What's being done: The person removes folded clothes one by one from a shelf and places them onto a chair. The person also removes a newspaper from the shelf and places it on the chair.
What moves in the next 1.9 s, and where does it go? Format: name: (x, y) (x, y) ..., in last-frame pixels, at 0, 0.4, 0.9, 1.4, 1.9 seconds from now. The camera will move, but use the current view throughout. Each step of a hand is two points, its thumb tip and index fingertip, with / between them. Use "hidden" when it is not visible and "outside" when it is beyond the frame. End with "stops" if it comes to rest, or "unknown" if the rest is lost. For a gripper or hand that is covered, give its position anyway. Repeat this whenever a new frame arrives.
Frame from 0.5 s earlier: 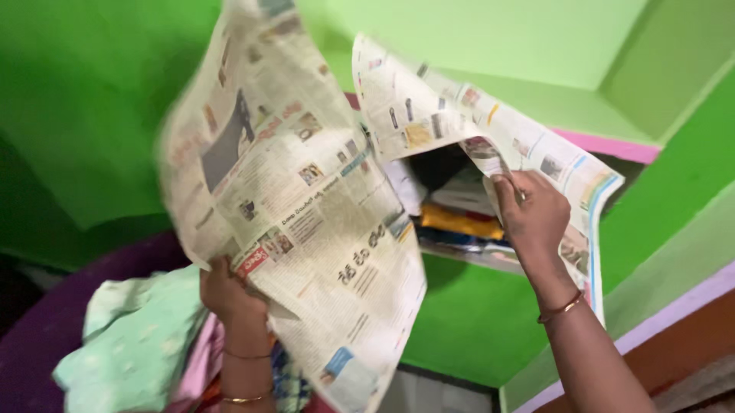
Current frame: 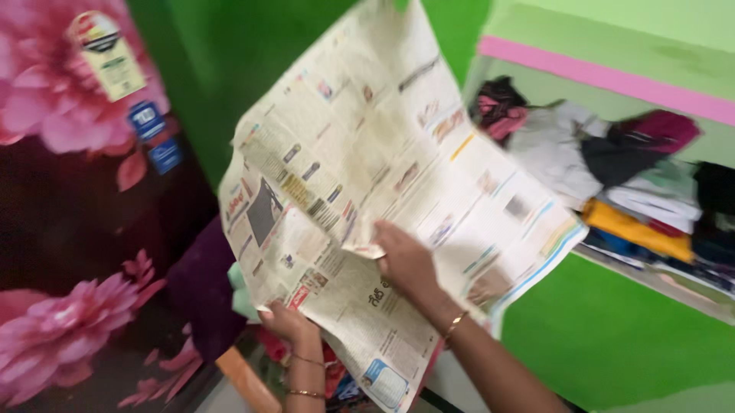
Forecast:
newspaper sheet with dark photo and red and blue ads: (327, 281) (264, 292) (264, 319) (244, 346) hidden
newspaper sheet with blue and yellow stripes: (408, 172) (303, 242) (291, 255) (271, 276) (265, 286)
left hand: (276, 300)/(268, 290) (240, 304)/(241, 298) (221, 296)/(220, 293) (214, 271)/(163, 262) (36, 316)/outside
right hand: (384, 247)/(379, 238) (283, 284)/(280, 266) (240, 300)/(250, 280) (233, 273)/(236, 235) (51, 302)/(33, 221)

